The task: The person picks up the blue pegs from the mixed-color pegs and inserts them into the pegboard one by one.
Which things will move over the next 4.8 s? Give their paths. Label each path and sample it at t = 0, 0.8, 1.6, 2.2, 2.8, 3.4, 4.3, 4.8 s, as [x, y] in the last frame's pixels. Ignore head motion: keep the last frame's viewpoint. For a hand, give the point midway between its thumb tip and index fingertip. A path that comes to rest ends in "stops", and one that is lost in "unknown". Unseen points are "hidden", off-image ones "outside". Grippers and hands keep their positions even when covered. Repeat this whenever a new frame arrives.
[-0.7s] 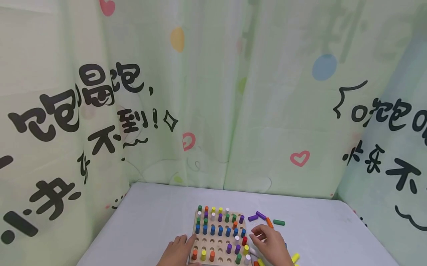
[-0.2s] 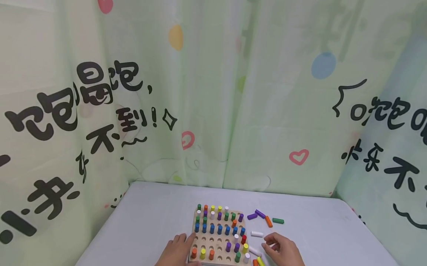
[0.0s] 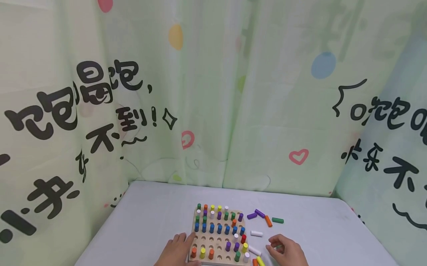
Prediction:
blue peg: hidden [283, 245] [283, 245] [282, 246] [275, 241] [261, 235] [239, 235] [229, 235]
right hand: [271, 243] [286, 250] [286, 249] [288, 251] [281, 245] [267, 238] [246, 236] [237, 236]

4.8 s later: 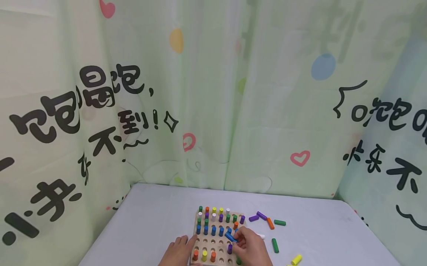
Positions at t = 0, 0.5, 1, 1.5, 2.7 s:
blue peg: [230, 238] [222, 237] [214, 237] [204, 240] [197, 237]
right hand: [239, 239] [229, 236] [222, 236] [213, 236] [205, 233]

